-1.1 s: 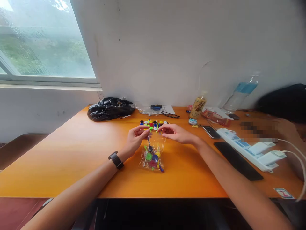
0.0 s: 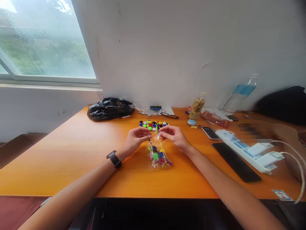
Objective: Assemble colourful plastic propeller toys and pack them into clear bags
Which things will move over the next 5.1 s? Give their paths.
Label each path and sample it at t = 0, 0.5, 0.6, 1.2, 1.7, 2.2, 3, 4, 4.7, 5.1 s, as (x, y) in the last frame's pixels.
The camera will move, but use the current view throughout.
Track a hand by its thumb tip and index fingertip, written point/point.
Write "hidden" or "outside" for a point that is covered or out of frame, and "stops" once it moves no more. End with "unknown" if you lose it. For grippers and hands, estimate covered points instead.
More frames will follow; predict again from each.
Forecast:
clear bag of colourful toys: (157, 154) (156, 155) (156, 156) (156, 157) (156, 154) (157, 153) (156, 151) (156, 151) (156, 152) (162, 135)
left hand: (153, 137)/(150, 132) (151, 131)/(150, 135) (151, 131)/(150, 137) (153, 134)/(150, 135) (152, 136)/(151, 133) (149, 133)/(149, 133) (149, 132)/(149, 132) (151, 135)/(150, 134) (154, 135)/(153, 137) (154, 137)/(155, 130)
right hand: (160, 133)/(159, 131) (160, 135)/(159, 132) (159, 135)/(159, 132) (160, 133)/(160, 132) (160, 133)/(160, 131) (164, 132)/(161, 132) (163, 132)/(162, 132) (161, 135)/(158, 132) (157, 137)/(156, 138) (168, 126)/(166, 125)

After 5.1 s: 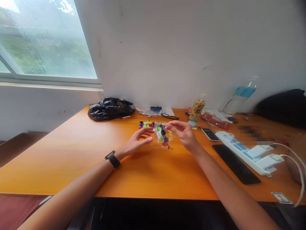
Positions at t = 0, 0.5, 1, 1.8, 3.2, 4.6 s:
clear bag of colourful toys: (163, 135) (156, 151) (155, 152) (158, 153) (150, 155) (95, 126)
left hand: (154, 138)/(155, 131) (157, 140)/(157, 141) (156, 138)/(156, 136) (153, 138)/(152, 138) (153, 139)/(153, 137) (112, 133)/(111, 126)
right hand: (168, 127)/(167, 126) (159, 135)/(158, 137) (158, 135)/(157, 137) (161, 136)/(159, 135) (157, 140)/(156, 142) (152, 144)/(152, 152)

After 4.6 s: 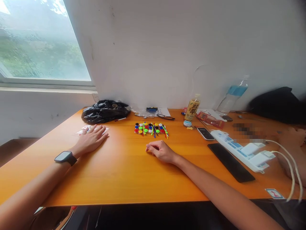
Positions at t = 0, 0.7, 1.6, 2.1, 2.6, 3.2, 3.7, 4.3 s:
empty clear zip bag: hidden (135, 112) (116, 138) (115, 147) (107, 144) (97, 146) stops
left hand: (106, 136)/(106, 129) (128, 119)/(132, 115) (109, 138)/(113, 139) (113, 158)/(119, 141) (120, 155)/(124, 139) (128, 143)/(131, 132) (137, 138)/(142, 131) (136, 139)/(140, 134)
right hand: (147, 146)/(148, 154) (147, 146)/(149, 155) (146, 147)/(149, 155) (146, 150)/(145, 149) (143, 150)/(140, 142) (142, 150)/(140, 142) (143, 150)/(141, 147) (148, 146)/(145, 145)

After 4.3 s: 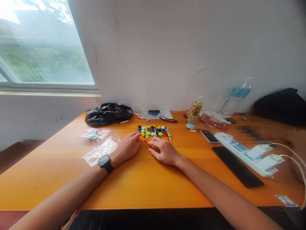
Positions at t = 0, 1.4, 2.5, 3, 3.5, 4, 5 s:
red round plastic cap: (138, 139) (154, 151) stops
orange-red propeller blade: (145, 141) (151, 147) (153, 146) stops
left hand: (139, 142)/(143, 137) (147, 149)/(149, 150) (149, 152)/(157, 150) (151, 153)/(155, 154) (151, 155)/(154, 146) (142, 142)/(147, 135) (143, 144)/(149, 139)
right hand: (151, 150)/(148, 148) (155, 149)/(155, 147) (154, 146)/(154, 146) (154, 148)/(153, 149) (158, 143)/(156, 144) (164, 134)/(162, 141) (162, 138)/(160, 145)

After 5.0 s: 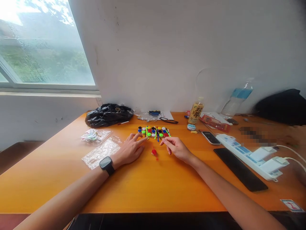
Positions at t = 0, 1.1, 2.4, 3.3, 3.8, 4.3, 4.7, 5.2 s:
red round plastic cap: (154, 152) (154, 152) (169, 148) hidden hidden hidden hidden (183, 149)
orange-red propeller blade: (155, 155) (155, 155) (166, 147) hidden hidden hidden hidden (184, 149)
yellow propeller blade: hidden (142, 142) (149, 148) (150, 157) (153, 153) (164, 150) (161, 140) (156, 147)
left hand: (143, 146)/(150, 140) (144, 145)/(144, 146) (146, 151)/(147, 154) (149, 146)/(153, 143) (148, 146)/(151, 144) (146, 153)/(148, 140) (148, 158)/(153, 144) (149, 150)/(152, 147)
right hand: (162, 139)/(161, 146) (160, 144)/(161, 150) (164, 147)/(171, 152) (158, 155)/(154, 157) (161, 153)/(161, 156) (171, 152)/(173, 154) (167, 141)/(166, 144) (161, 145)/(159, 147)

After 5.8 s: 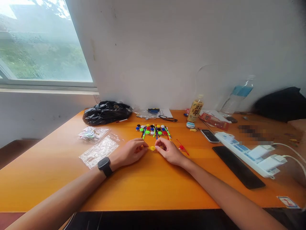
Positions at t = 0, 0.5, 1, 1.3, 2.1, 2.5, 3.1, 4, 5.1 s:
red round plastic cap: (182, 148) (182, 148) (182, 148) hidden hidden hidden hidden hidden (161, 145)
orange-red propeller blade: (183, 148) (183, 148) (183, 148) hidden hidden hidden hidden (174, 142) (161, 145)
left hand: (148, 148)/(150, 149) (150, 151)/(158, 149) (151, 152)/(156, 151) (149, 155)/(153, 139) (150, 152)/(151, 148) (149, 147)/(151, 144) (143, 138)/(147, 136) (144, 139)/(141, 149) (144, 146)/(148, 137)
right hand: (155, 147)/(156, 147) (156, 145)/(156, 148) (156, 146)/(157, 148) (159, 138)/(159, 138) (159, 139)/(160, 141) (162, 136)/(161, 137) (161, 137)/(164, 144) (176, 147)/(179, 146) (159, 151)/(161, 148)

